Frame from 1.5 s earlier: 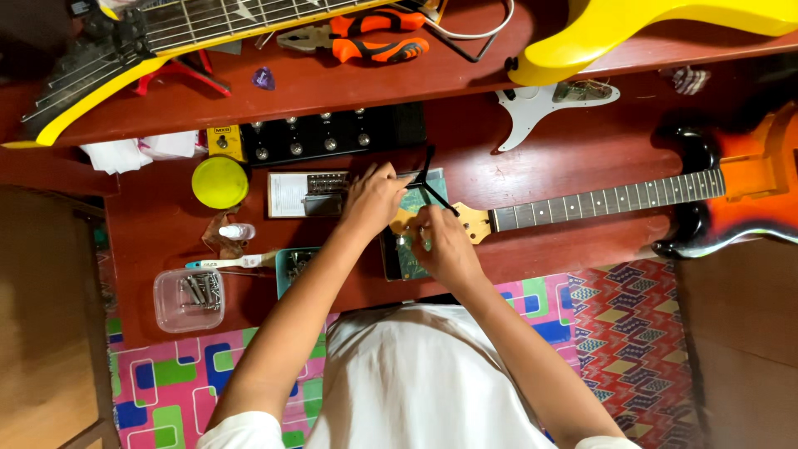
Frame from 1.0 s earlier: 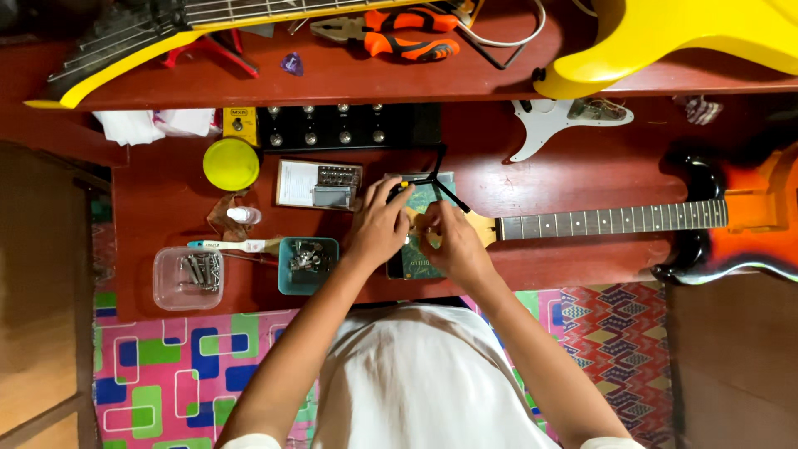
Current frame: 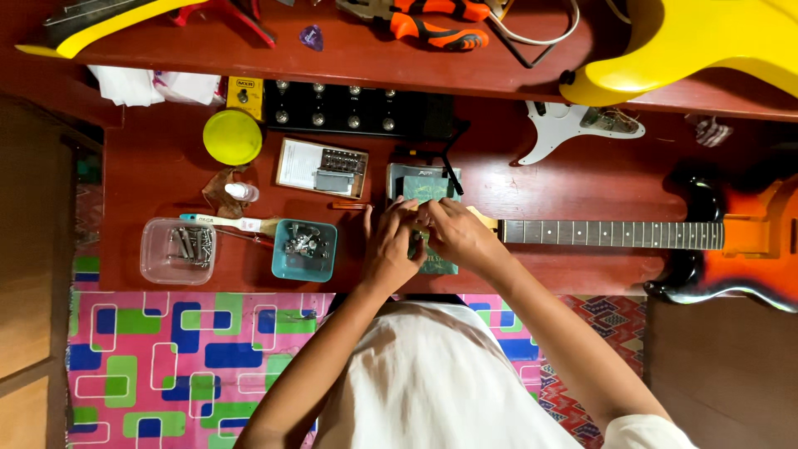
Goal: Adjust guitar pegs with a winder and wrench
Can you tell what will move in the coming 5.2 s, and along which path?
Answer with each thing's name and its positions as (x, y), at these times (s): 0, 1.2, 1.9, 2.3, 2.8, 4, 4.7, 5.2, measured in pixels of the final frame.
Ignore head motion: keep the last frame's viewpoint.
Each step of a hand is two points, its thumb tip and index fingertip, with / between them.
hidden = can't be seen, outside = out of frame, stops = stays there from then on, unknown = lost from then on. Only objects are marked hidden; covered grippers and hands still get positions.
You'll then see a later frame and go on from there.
left hand: (422, 242)/(420, 217) (422, 243)/(420, 220) (421, 240)/(420, 221) (419, 233)/(417, 221) (418, 235)/(416, 219) (431, 223)/(426, 222) stops
right hand: (435, 239)/(433, 225) (426, 233)/(426, 231) (424, 233)/(430, 230) (435, 238)/(433, 223) (427, 233)/(433, 218) (456, 226)/(467, 216) (438, 233)/(433, 227) (442, 230)/(447, 223)

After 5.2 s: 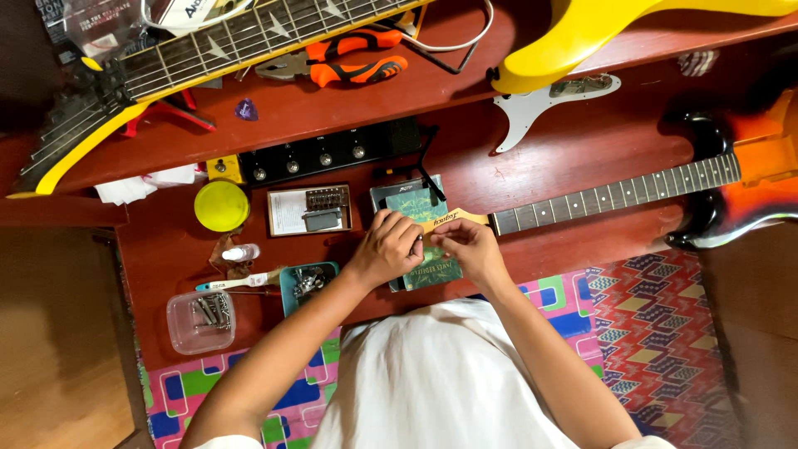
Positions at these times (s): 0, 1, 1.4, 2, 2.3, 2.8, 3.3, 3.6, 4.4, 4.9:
chrome tuning peg: hidden hidden hidden (412, 252) (412, 252) (412, 252) (427, 270) (421, 266) (427, 284) (324, 284)
small metal tuner bushing: hidden (431, 227) (458, 224) (412, 270) (320, 293) (296, 288) hidden hidden hidden hidden
left hand: (418, 238)/(417, 234) (424, 234)/(428, 226) (454, 234)/(459, 224) (410, 276)/(406, 269) (311, 312)/(309, 305) (272, 312)/(273, 308) (404, 260)/(409, 220) (408, 253)/(412, 228) (407, 260)/(410, 235) (307, 301)/(310, 295)
right hand: (432, 241)/(436, 233) (432, 227)/(443, 224) (460, 229)/(470, 223) (420, 276)/(423, 255) (321, 298)/(319, 283) (314, 292)/(306, 295) (406, 271)/(419, 263) (404, 263)/(416, 259) (430, 297)/(434, 293) (326, 290)/(327, 287)

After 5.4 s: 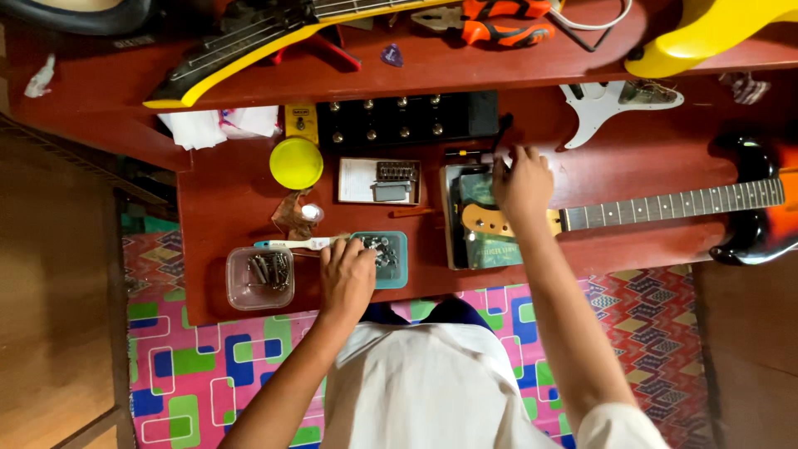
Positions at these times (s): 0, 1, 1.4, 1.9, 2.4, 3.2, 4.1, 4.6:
black Y-shaped socket wrench: (496, 152) (550, 193) (545, 200) (551, 197) (511, 222) (501, 231) (502, 226) (506, 227)
left hand: (370, 259)/(371, 259) (539, 264)/(464, 203) (529, 261)/(475, 212) (519, 254)/(470, 217) (483, 219)/(485, 201) (480, 196)/(473, 214) (542, 274)/(524, 270) (523, 139)/(508, 173)
right hand: (498, 160)/(511, 159) (550, 196)/(551, 194) (544, 204)/(550, 195) (550, 202)/(562, 202) (526, 230)/(531, 228) (534, 216)/(528, 232) (506, 248)/(509, 232) (523, 217)/(513, 215)

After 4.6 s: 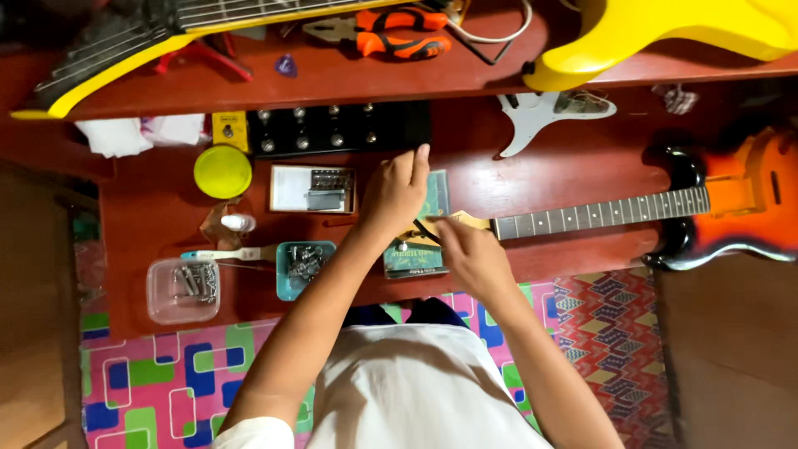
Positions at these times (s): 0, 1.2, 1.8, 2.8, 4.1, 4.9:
black Y-shaped socket wrench: (426, 233) (417, 227) (433, 212) (395, 187) (405, 192) (405, 192)
left hand: (427, 146)/(421, 179) (390, 179)/(417, 196) (416, 235)/(415, 235) (393, 194)/(393, 195) (402, 244)/(386, 228) (403, 250)/(384, 236)
right hand: (431, 225)/(429, 222) (453, 211)/(465, 192) (392, 222)/(386, 190) (405, 239)/(410, 235) (410, 244)/(404, 236) (401, 241)/(406, 239)

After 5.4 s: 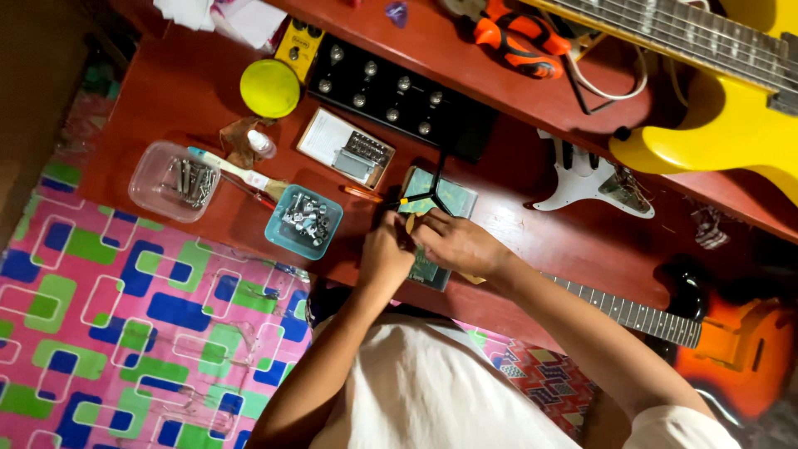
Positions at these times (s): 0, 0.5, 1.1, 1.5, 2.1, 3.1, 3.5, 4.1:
left hand: (426, 229)/(405, 227) (411, 236)/(417, 236) (426, 217)/(421, 232) (422, 212)/(423, 221) (413, 216)/(420, 216) (417, 216)/(424, 219) (422, 214)/(424, 218) (428, 220)/(414, 224)
right hand: (421, 242)/(428, 241) (424, 242)/(438, 228) (429, 240)/(436, 224) (421, 242)/(433, 224) (429, 231)/(427, 227) (424, 236)/(428, 226) (424, 235)/(420, 229) (435, 234)/(432, 215)

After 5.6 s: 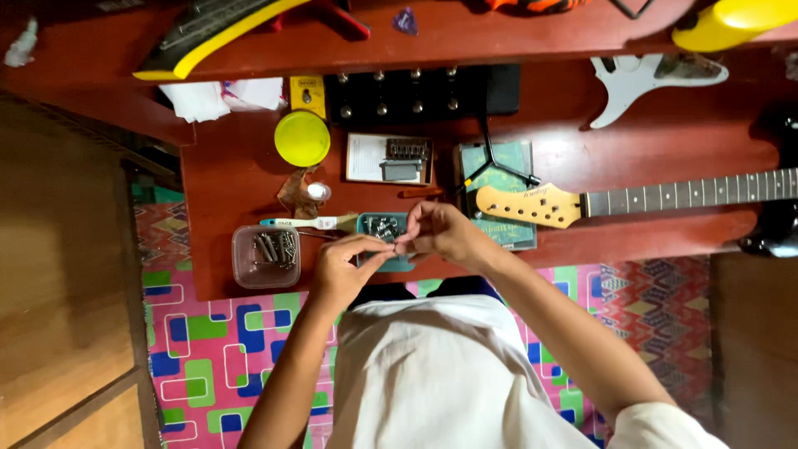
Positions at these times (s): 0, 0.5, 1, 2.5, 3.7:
sunburst electric guitar: (736, 188) (736, 188) (736, 188) (772, 186) (785, 197)
chrome tuning peg: (483, 218) (483, 218) (483, 218) (458, 215) (419, 233)
small metal tuner bushing: (395, 244) (364, 242) hidden hidden hidden
left hand: (392, 252)/(393, 251) (342, 238)/(346, 234) (376, 233)/(378, 227) (458, 229)/(450, 232) (427, 231)/(415, 225)
right hand: (401, 248)/(407, 234) (372, 251)/(358, 251) (378, 247)/(386, 262) (553, 233)/(544, 189) (595, 261)/(602, 221)

